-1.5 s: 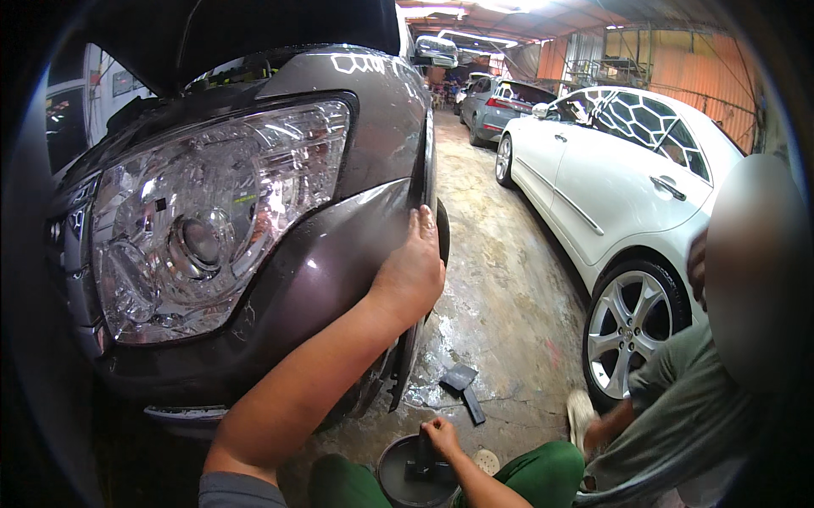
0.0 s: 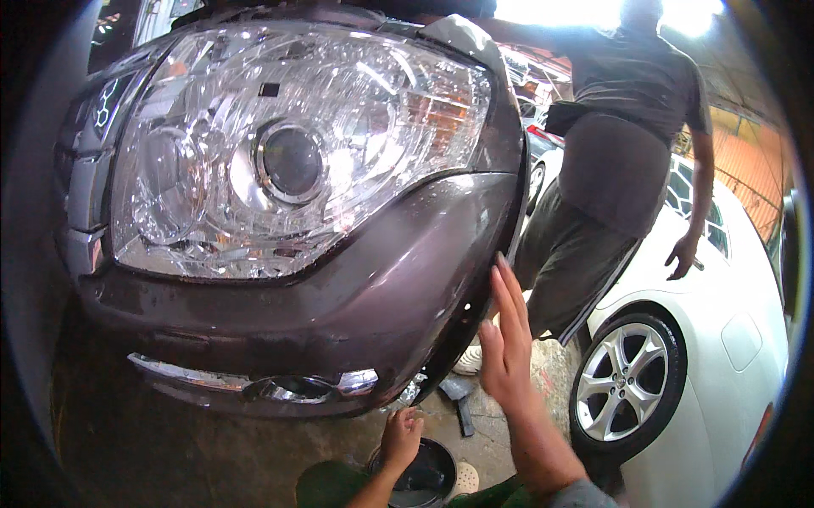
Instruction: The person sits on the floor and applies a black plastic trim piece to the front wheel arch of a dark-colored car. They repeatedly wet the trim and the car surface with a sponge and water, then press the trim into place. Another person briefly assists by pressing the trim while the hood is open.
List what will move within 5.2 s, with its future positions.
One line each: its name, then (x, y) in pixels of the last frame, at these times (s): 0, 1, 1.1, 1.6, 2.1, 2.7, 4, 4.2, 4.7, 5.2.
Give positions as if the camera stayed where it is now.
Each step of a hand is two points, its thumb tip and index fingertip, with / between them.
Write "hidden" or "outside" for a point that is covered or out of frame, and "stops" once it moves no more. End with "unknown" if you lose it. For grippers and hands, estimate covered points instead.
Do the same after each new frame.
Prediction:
left hand: (422, 422)/(414, 411) (403, 435)/(399, 432) (402, 436)/(398, 433) (386, 439)/(382, 436) (384, 438)/(381, 434) (513, 248)/(522, 209) (523, 219)/(517, 163) (520, 239)/(503, 183) (619, 327)/(558, 325) outside
right hand: (485, 321)/(499, 272) (476, 197)/(506, 166) (478, 199)/(505, 169) (503, 91)/(518, 106) (492, 117)/(513, 127) (537, 247)/(529, 224) (549, 306)/(538, 297) (570, 329)/(561, 324) (627, 306)/(610, 300) (477, 21)/(502, 22)

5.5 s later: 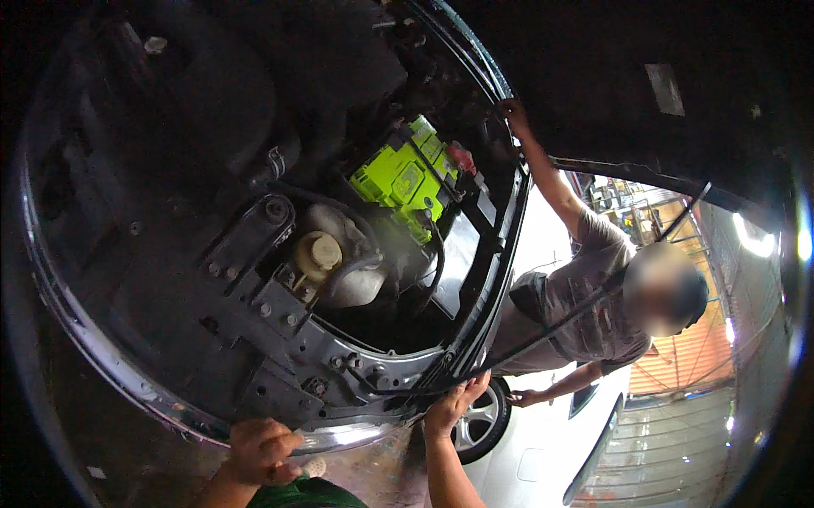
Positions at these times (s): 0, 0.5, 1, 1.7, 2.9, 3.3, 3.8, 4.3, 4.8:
left hand: (304, 468)/(300, 440) (301, 483)/(298, 454) (295, 457)/(292, 433) outside (388, 472)/(377, 462) outside outside outside outside
right hand: (465, 379)/(488, 365) (472, 387)/(488, 373) (465, 382)/(483, 370) outside outside (435, 483)/(432, 482) (418, 486)/(415, 484) (427, 501)/(422, 500) (428, 497)/(423, 497)

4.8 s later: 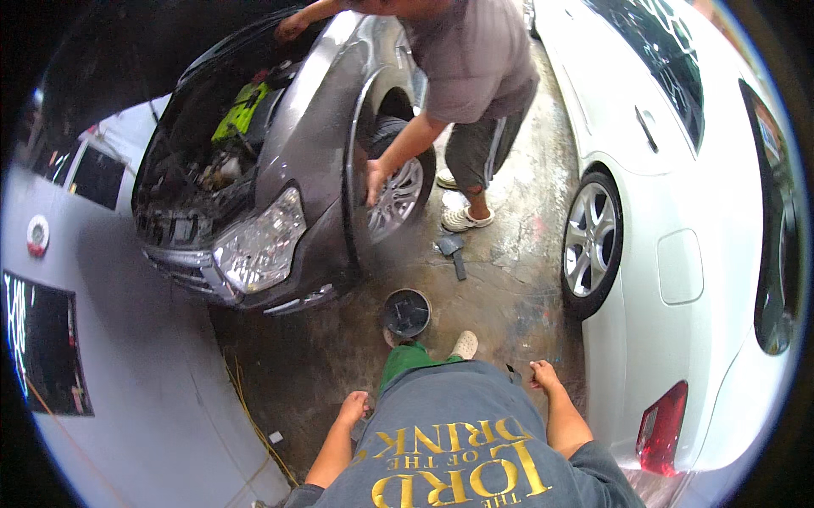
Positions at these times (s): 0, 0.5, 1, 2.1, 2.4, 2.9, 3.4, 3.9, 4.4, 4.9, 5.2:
left hand: (366, 393)/(367, 396) (361, 419)/(365, 424) (338, 391)/(340, 392) (303, 389)/(309, 394) (293, 389)/(297, 390) (261, 306)/(255, 304) (267, 316)/(269, 312) (259, 315)/(254, 307) (334, 322)/(338, 308) (346, 398)/(350, 387) (347, 391)/(348, 391)
right hand: (530, 363)/(530, 366) (520, 351)/(520, 350) (508, 359)/(508, 353) (415, 363)/(422, 360) (406, 348)/(409, 344) (441, 371)/(446, 366) (373, 399)/(385, 394) (382, 434)/(393, 432) (420, 454)/(428, 451) (395, 430)/(403, 425) (401, 419)/(404, 419)

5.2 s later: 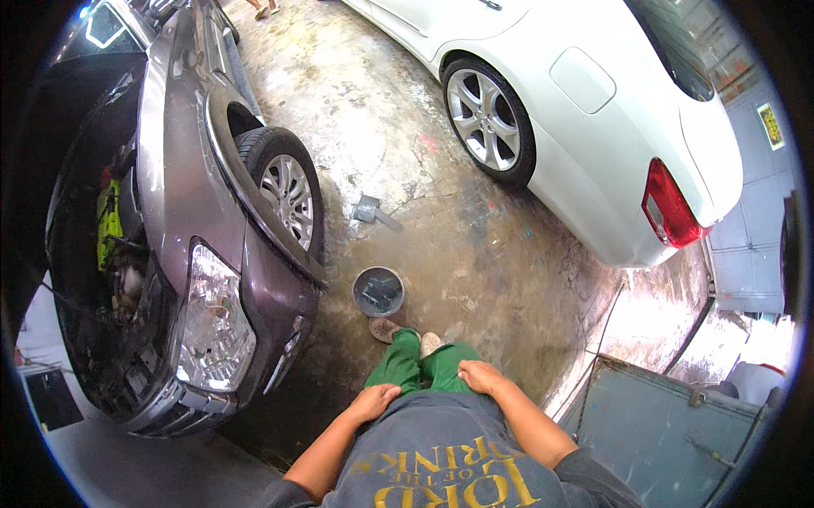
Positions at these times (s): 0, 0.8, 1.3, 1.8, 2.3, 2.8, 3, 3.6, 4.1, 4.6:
small yellow-green sponge: hidden hidden hidden hidden (359, 291) (359, 291) (359, 291) (372, 304) (362, 301) (361, 304)
left hand: (398, 394)/(397, 394) (385, 332)/(377, 329) (358, 295)/(346, 295) (351, 296)/(343, 295) (359, 297)/(347, 292) (380, 303)/(375, 304) (381, 303)/(377, 302) (389, 307)/(386, 309) (361, 298)/(360, 296) (362, 301)/(359, 299)
right hand: (461, 375)/(464, 373) (403, 319)/(405, 315) (375, 297)/(378, 282) (374, 289)/(374, 288) (376, 289)/(376, 287) (375, 287)/(373, 283) (377, 287)/(374, 282) (366, 289)/(362, 285) (364, 295)/(361, 292) (364, 298)/(361, 296)

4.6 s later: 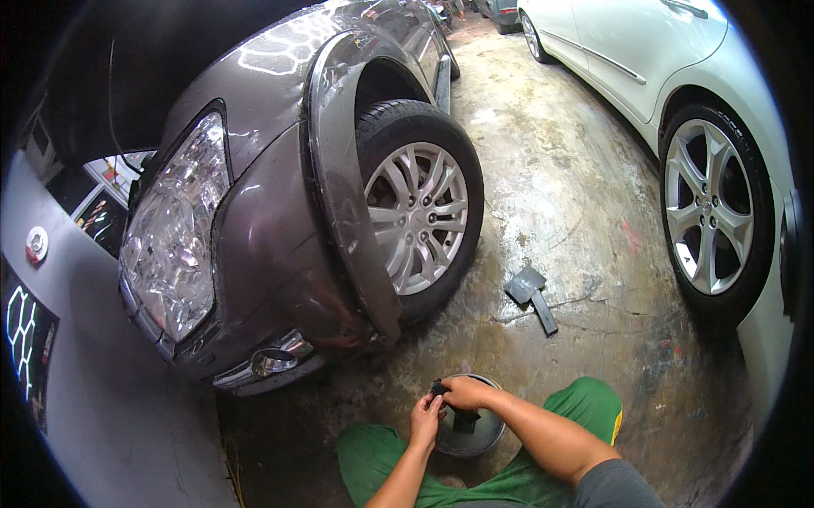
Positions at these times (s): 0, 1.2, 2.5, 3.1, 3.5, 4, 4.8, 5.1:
black flexible strip: (460, 413) (458, 413) (448, 391) (451, 401) (452, 406) (459, 403) stops
right hand: (444, 395)/(443, 390) (442, 400)/(443, 394) (437, 392)/(446, 366) (447, 391)/(444, 382) (468, 412)/(462, 406) (481, 407)/(483, 401) (480, 411)/(486, 409) (482, 415)/(484, 413)

